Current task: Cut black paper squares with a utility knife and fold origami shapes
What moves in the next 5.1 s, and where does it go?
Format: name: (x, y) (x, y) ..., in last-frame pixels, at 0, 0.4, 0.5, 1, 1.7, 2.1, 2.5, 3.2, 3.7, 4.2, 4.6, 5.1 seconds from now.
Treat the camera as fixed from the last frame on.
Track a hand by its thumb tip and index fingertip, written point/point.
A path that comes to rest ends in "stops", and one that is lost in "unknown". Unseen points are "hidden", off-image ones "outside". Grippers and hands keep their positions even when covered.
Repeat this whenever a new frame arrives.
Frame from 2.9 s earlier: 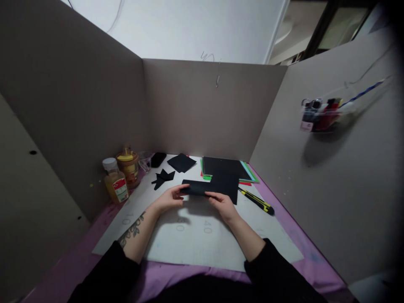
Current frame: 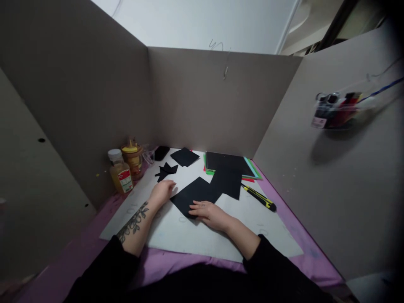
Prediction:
square sheet of black paper: (196, 196) (196, 199) (197, 202) (182, 194) (205, 201) (202, 191) (199, 197) (204, 184) (197, 198) (208, 198) (201, 183) (197, 194)
left hand: (173, 186)/(177, 186) (192, 223)/(196, 207) (191, 231)/(195, 213) (170, 199)/(169, 192) unknown
right hand: (197, 217)/(188, 214) (202, 220)/(196, 222) (204, 216)/(201, 219) (201, 196)/(197, 197) (224, 202)/(220, 200) (214, 211)/(207, 211) (206, 200)/(207, 200) (213, 186)/(213, 187) (211, 190)/(209, 187) (226, 184)/(223, 178) (200, 211)/(187, 209) (215, 218)/(203, 220)

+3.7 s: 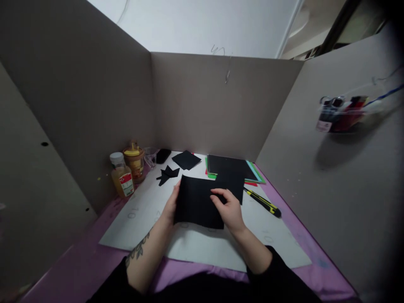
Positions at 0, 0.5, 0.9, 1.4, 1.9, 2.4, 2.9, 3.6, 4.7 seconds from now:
square sheet of black paper: (199, 203) (210, 203) (203, 187) (199, 198) (199, 201) (192, 200) (190, 199) (191, 198) (193, 201)
right hand: (214, 195)/(212, 191) (230, 189)/(226, 182) (202, 216)/(189, 214) (218, 224)/(206, 226) (211, 214)/(206, 216) (190, 195)/(195, 198) (190, 192)/(192, 194) (193, 196)/(196, 195) (198, 200)/(203, 200)

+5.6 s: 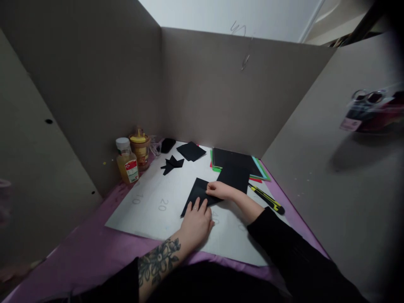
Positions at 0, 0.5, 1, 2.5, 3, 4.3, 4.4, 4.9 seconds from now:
square sheet of black paper: (199, 194) (197, 195) (197, 194) (195, 197) (199, 200) (214, 183) (213, 180) (219, 188)
left hand: (213, 222)/(211, 210) (213, 222)/(211, 211) (213, 221)/(209, 207) (188, 193)/(186, 184) (194, 195)/(193, 187) (196, 186)/(198, 179) (196, 182)/(198, 175) (204, 184)/(206, 178)
right hand: (207, 194)/(210, 196) (203, 193)/(207, 194) (204, 193)/(207, 194) (194, 193)/(199, 188) (200, 195)/(206, 192) (241, 194)/(241, 196) (243, 194)/(241, 193) (242, 173)/(228, 166)

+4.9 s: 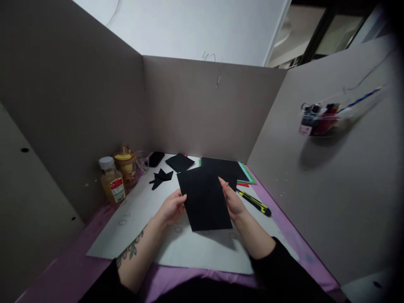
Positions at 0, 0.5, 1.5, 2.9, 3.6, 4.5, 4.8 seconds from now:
square sheet of black paper: (205, 199) (198, 196) (207, 200) (198, 220) (197, 221) (197, 226) (197, 227)
left hand: (190, 197)/(192, 191) (188, 193)/(188, 185) (171, 190)/(166, 177) (187, 187)/(190, 181) (180, 181)/(184, 178) (176, 179)/(182, 180) (178, 179)/(182, 181)
right hand: (224, 182)/(213, 176) (225, 195)/(222, 178) (218, 203)/(216, 204) (200, 210)/(208, 216) (200, 215)/(208, 220) (201, 220)/(209, 225) (202, 221)/(209, 226)

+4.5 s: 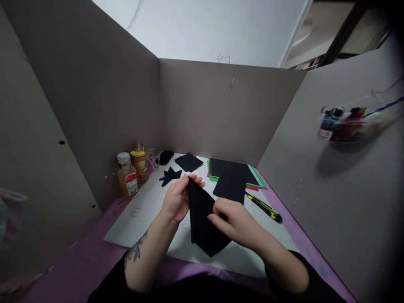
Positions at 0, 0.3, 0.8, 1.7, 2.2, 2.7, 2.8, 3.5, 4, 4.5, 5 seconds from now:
square sheet of black paper: (206, 221) (206, 222) (208, 227) (207, 226) (208, 220) (205, 213) (206, 214) (205, 211) (206, 211) (206, 211) (208, 216)
left hand: (188, 175)/(194, 177) (190, 175)/(194, 178) (190, 175)/(191, 178) (192, 179)/(194, 178) (207, 200)/(205, 195) (203, 194)/(199, 190) (203, 194)/(198, 190) (201, 193)/(196, 189) (202, 195)/(197, 189) (201, 194)/(195, 187) (195, 190)/(194, 187)
right hand: (211, 216)/(218, 221) (211, 217)/(218, 223) (211, 218)/(217, 223) (211, 216)/(218, 222) (212, 204)/(218, 210) (212, 207)/(217, 210) (212, 208)/(216, 208) (216, 201)/(218, 204) (218, 201)/(222, 206) (217, 202)/(220, 198) (218, 203)/(222, 199)

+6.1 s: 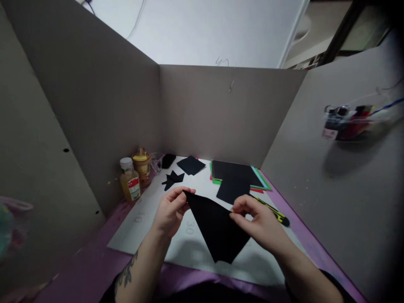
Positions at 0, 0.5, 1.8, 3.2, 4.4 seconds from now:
square sheet of black paper: (218, 226) (219, 223) (218, 210) (215, 218) (231, 185)
left hand: (187, 194)/(188, 191) (189, 193)/(191, 192) (186, 186)/(188, 186) (199, 195)/(201, 191) (207, 206)/(202, 205)
right hand: (233, 214)/(235, 213) (236, 210)/(237, 212) (240, 211)/(233, 210) (234, 210)/(234, 211) (225, 197)/(223, 188)

